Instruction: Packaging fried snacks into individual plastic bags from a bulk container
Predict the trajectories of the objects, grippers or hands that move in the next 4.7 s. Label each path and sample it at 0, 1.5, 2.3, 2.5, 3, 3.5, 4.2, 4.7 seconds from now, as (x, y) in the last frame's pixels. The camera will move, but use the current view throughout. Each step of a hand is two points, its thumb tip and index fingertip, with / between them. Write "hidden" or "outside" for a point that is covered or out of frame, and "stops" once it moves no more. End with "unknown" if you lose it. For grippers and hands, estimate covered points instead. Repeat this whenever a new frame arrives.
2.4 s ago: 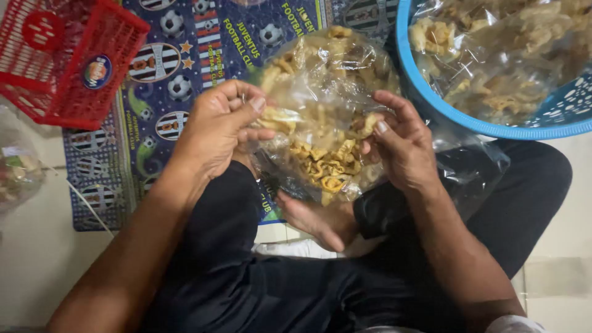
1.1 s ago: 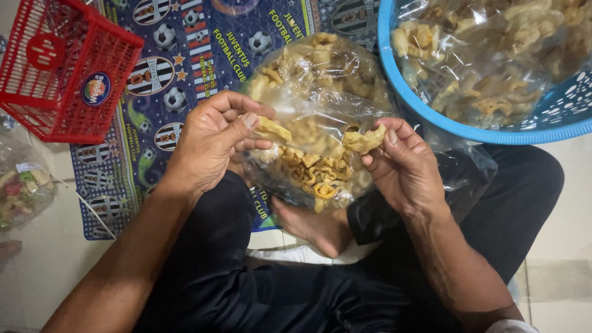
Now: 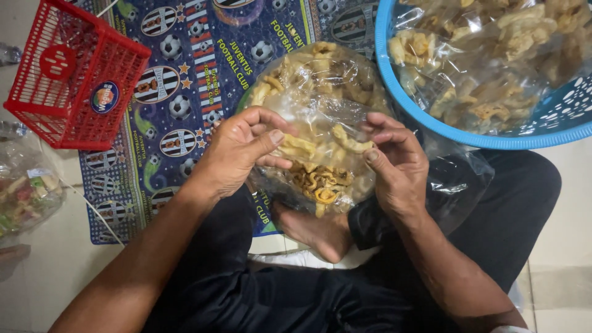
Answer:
small clear plastic bag with snacks: (316, 143) (321, 182) (331, 185) (331, 184) (329, 184) (336, 181) (340, 183) (334, 176)
long curved fried snack piece: (351, 142) (335, 167) (330, 168) (329, 167) (336, 155) (345, 152) (346, 158) hidden
left hand: (283, 132)/(286, 124) (307, 166)/(315, 131) (328, 185)/(335, 158) (326, 185)/(337, 159) (327, 171)/(340, 146) (336, 176)/(349, 139) (334, 161)/(352, 150) (332, 154)/(342, 156)
right hand: (366, 148)/(378, 139) (351, 165)/(351, 149) (350, 165)/(359, 157) (351, 164)/(355, 158) (346, 179)/(361, 141) (355, 165)/(365, 138) (351, 166)/(354, 150) (345, 171)/(337, 164)

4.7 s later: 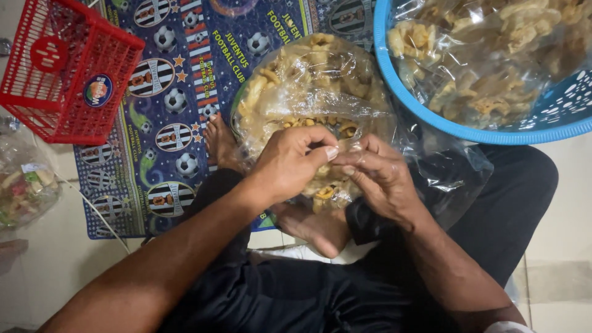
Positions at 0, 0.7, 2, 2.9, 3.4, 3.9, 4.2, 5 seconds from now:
small clear plastic bag with snacks: (331, 172) (325, 172) (337, 145) (319, 122) (300, 113) (290, 108) (286, 110) (285, 110)
left hand: (329, 149)/(340, 152) (338, 143)/(345, 138) (327, 116)/(310, 102) (280, 105)/(278, 102) (266, 102)/(262, 98) (260, 98)/(255, 95) (257, 102)/(253, 96) (259, 103)/(257, 95)
right hand: (342, 166)/(334, 159) (327, 178)/(331, 156) (357, 147)/(361, 134) (375, 129)/(368, 140) (328, 129)/(322, 125) (314, 129)/(309, 130) (318, 128)/(308, 120) (294, 122)/(289, 124)

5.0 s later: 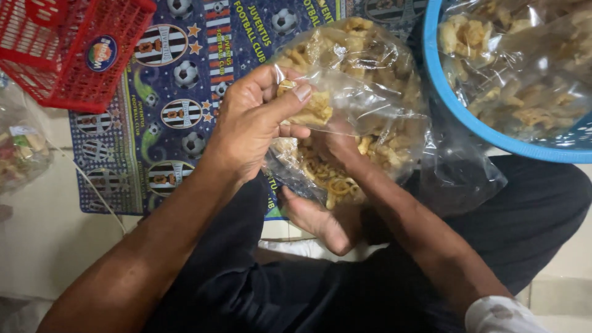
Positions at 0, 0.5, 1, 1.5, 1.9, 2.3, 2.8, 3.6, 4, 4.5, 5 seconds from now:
small clear plastic bag with snacks: (335, 102) (341, 108) (354, 119) (360, 130) (367, 130) (368, 125) (370, 127) (370, 131) (368, 124) (359, 141) (360, 147)
small curled fried snack piece: hidden (404, 119) (401, 144) (401, 146) (415, 145) (440, 134) (446, 162) (435, 173) (428, 140) (402, 159) (420, 152)
left hand: (308, 91)/(305, 82) (304, 94)/(299, 90) (314, 100)/(313, 95) (328, 114)/(328, 105) (337, 120)/(336, 109) (331, 110)/(331, 100) (332, 114)/(333, 104) (333, 119)/(332, 103) (328, 115)/(329, 103) (342, 133)/(343, 120) (348, 141)/(350, 128)
right hand: (320, 113)/(313, 114) (398, 128)/(401, 108) (404, 151)/(407, 124) (403, 153)/(406, 131) (417, 153)/(422, 128) (434, 146)/(448, 136) (455, 177)/(439, 166) (440, 186)/(427, 168) (428, 150)/(432, 132) (406, 156)/(396, 146) (401, 148)/(396, 142)

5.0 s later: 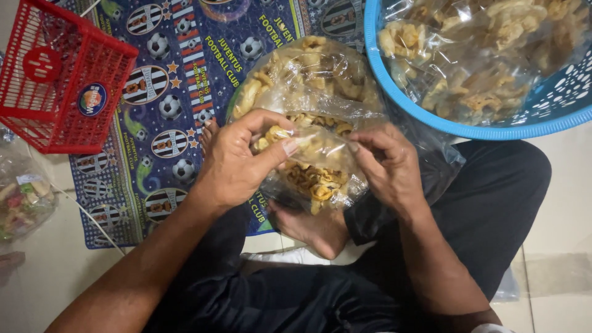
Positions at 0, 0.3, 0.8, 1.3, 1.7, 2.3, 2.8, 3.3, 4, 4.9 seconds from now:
small clear plastic bag with snacks: (311, 148) (316, 139) (310, 134) (316, 151) (318, 155) (314, 162) (311, 162) (312, 162) (315, 165) (323, 175)
small curled fried snack piece: (368, 145) (376, 139) (362, 149) (352, 148) (346, 154) (335, 156) (332, 158) (333, 159) (332, 155) (337, 155)
left hand: (293, 143)/(293, 132) (278, 130)/(278, 118) (270, 123)/(270, 115) (294, 139)/(293, 124) (298, 145)/(299, 129) (308, 163)/(303, 122) (311, 162)/(303, 123) (313, 167)/(304, 122) (315, 165)/(309, 125) (323, 169)/(320, 136)
right hand: (353, 144)/(349, 139) (379, 137)/(374, 115) (365, 160)/(369, 139) (355, 160)/(358, 131) (347, 171)/(352, 148) (339, 168)/(346, 158) (344, 165)/(348, 143) (338, 168)/(344, 151) (336, 164)/(347, 158) (357, 156)/(360, 156)

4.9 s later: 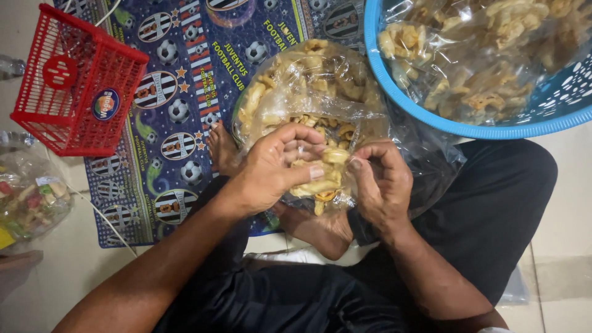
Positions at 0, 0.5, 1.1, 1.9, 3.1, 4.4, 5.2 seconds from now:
small clear plastic bag with snacks: (322, 176) (325, 181) (320, 177) (338, 176) (327, 197) (328, 200) (329, 178)
small curled fried snack piece: (335, 156) (333, 160) (329, 159) (348, 149) hidden hidden hidden
left hand: (321, 170)/(319, 138) (329, 185)/(330, 148) (322, 166)/(319, 133) (332, 176)/(328, 158) (332, 183)/(340, 164) (337, 181)/(339, 180) (323, 167)/(318, 165)
right hand: (355, 157)/(358, 157) (349, 162)/(353, 159) (341, 163)/(343, 150) (362, 154)/(370, 148) (349, 171)/(344, 170) (363, 155)/(357, 153) (385, 151)/(371, 132)

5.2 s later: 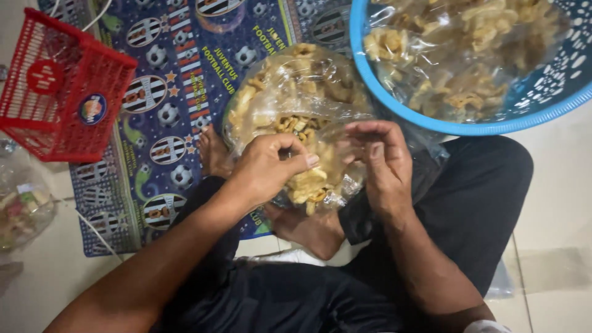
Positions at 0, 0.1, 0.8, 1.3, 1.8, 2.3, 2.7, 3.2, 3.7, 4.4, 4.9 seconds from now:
small clear plastic bag with snacks: (319, 171) (317, 172) (309, 174) (357, 131) (396, 55) outside (417, 36) hidden hidden hidden hidden
left hand: (313, 161)/(309, 160) (313, 161)/(308, 159) (300, 170)/(300, 158) (265, 171)/(272, 140) (266, 206)/(276, 176) (256, 215)/(272, 181) (231, 235)/(245, 180) outside/(158, 330) outside outside outside
right hand: (372, 143)/(358, 126) (347, 154)/(350, 137) (330, 165)/(330, 160) (395, 119)/(396, 113) (432, 77)/(441, 69) outside (408, 88)/(417, 71) (376, 193)/(373, 187) (385, 231)/(380, 226) (491, 242)/(495, 238) (512, 241)/(504, 237)

